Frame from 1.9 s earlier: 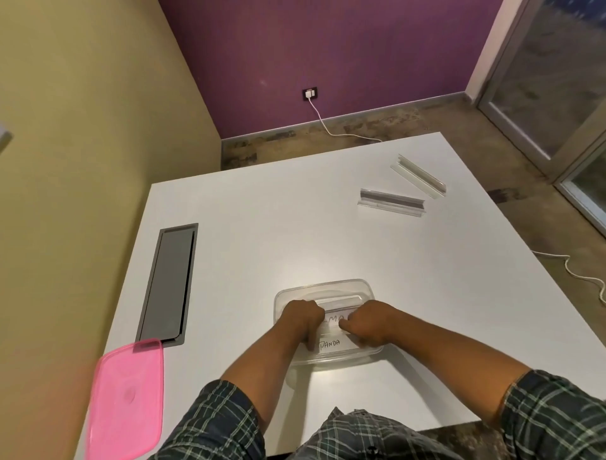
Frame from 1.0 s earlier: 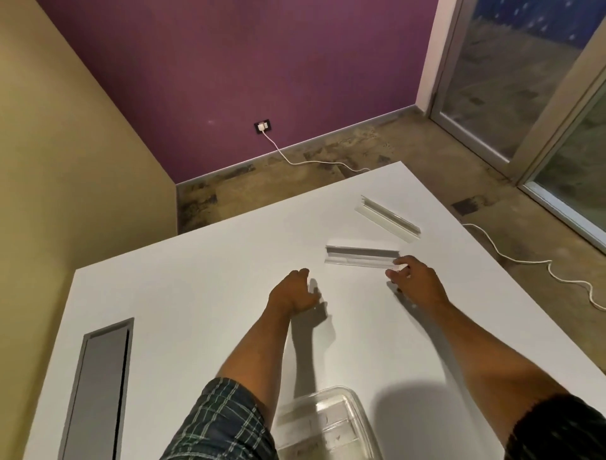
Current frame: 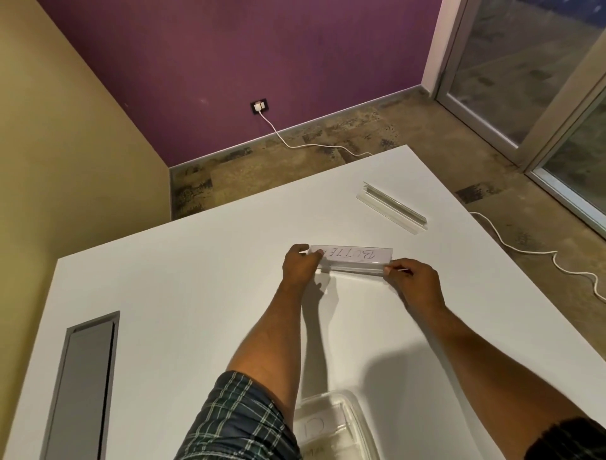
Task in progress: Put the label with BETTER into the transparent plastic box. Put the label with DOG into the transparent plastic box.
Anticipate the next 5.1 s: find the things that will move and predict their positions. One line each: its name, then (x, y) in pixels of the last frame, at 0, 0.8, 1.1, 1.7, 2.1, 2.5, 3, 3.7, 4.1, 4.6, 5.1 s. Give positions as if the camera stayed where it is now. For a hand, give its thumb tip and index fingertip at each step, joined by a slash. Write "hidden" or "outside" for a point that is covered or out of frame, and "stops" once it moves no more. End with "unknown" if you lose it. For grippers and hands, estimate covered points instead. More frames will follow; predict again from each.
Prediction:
clear label holder marked BETTER: (349, 259) (265, 346) (257, 414) (295, 448) (302, 438) (304, 440) stops
clear label holder marked DOG: (393, 208) (393, 208) (393, 208) (393, 208) (393, 208) (393, 208) (393, 208) (393, 208) (393, 208) (381, 204) (362, 206)
left hand: (321, 252)/(310, 250) (248, 345)/(253, 348) (254, 414)/(259, 405) outside/(286, 458) outside/(268, 440) outside (304, 395)/(291, 405) (405, 279)/(392, 248) (421, 266)/(404, 231) (409, 262)/(385, 233) (383, 249)/(364, 225)
right hand: (386, 276)/(387, 272) (287, 432)/(291, 422) (294, 439)/(297, 390) outside/(313, 431) (346, 449)/(337, 427) (347, 435)/(338, 433) (338, 387)/(338, 368) (427, 259)/(432, 243) (428, 245)/(422, 225) (421, 239)/(410, 229) (387, 256)/(379, 224)

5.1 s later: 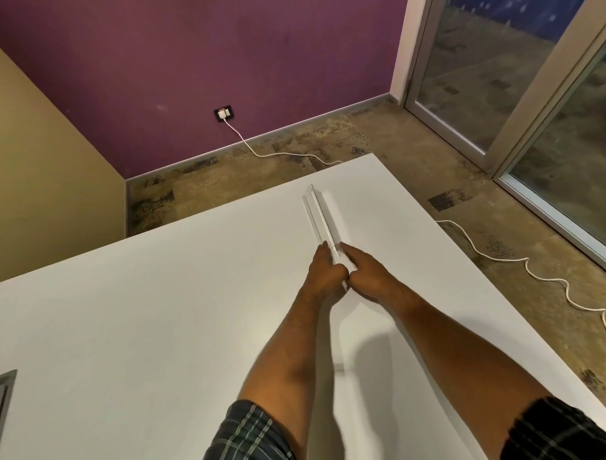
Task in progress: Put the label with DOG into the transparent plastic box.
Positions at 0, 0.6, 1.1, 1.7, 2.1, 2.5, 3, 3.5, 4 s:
clear label holder marked DOG: (323, 224) (325, 256) (325, 301) (321, 358) (252, 451) outside outside outside outside
left hand: (345, 276)/(325, 246) (318, 276)/(306, 283) (301, 335)/(298, 321) (276, 388)/(275, 363) outside outside outside outside outside
right hand: (352, 282)/(342, 245) (313, 335)/(308, 291) (345, 352)/(326, 344) (358, 367)/(362, 321) outside/(310, 414) outside outside outside outside

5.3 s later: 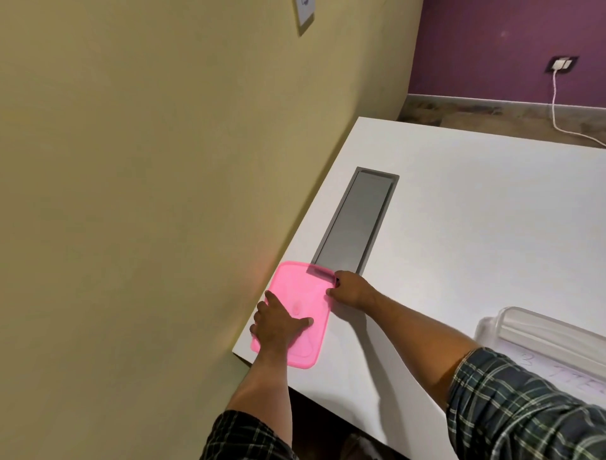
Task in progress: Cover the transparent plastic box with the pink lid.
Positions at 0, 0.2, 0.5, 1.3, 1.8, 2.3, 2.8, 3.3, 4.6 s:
pink plastic lid: (296, 312) (303, 307) (325, 296) (506, 295) (559, 318) (604, 377) (601, 391) (602, 391) (602, 375)
left hand: (311, 316)/(264, 295) (292, 304)/(268, 300) (291, 296)/(294, 283) (506, 305)/(508, 285) (539, 309)/(495, 317) (535, 347)/(498, 336) (528, 343)/(490, 333) (533, 334)/(498, 328) (555, 351)/(524, 318)
right hand: (331, 291)/(335, 285) (337, 291)/(340, 290) (356, 270)/(355, 256) (559, 275)/(572, 266) outside outside outside outside outside

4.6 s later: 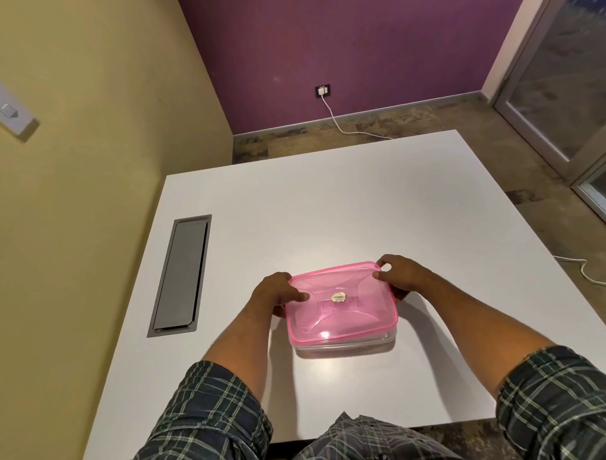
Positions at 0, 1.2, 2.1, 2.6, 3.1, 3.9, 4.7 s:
left hand: (309, 302)/(295, 288) (305, 342)/(291, 269) (292, 335)/(292, 272) (289, 343)/(289, 272) (290, 332)/(289, 282) (289, 317)/(290, 285) (298, 324)/(289, 270)
right hand: (375, 275)/(380, 272) (386, 327)/(369, 266) (393, 344)/(367, 264) (392, 344)/(366, 263) (391, 345)/(367, 265) (374, 271)/(373, 276) (383, 278)/(381, 278)

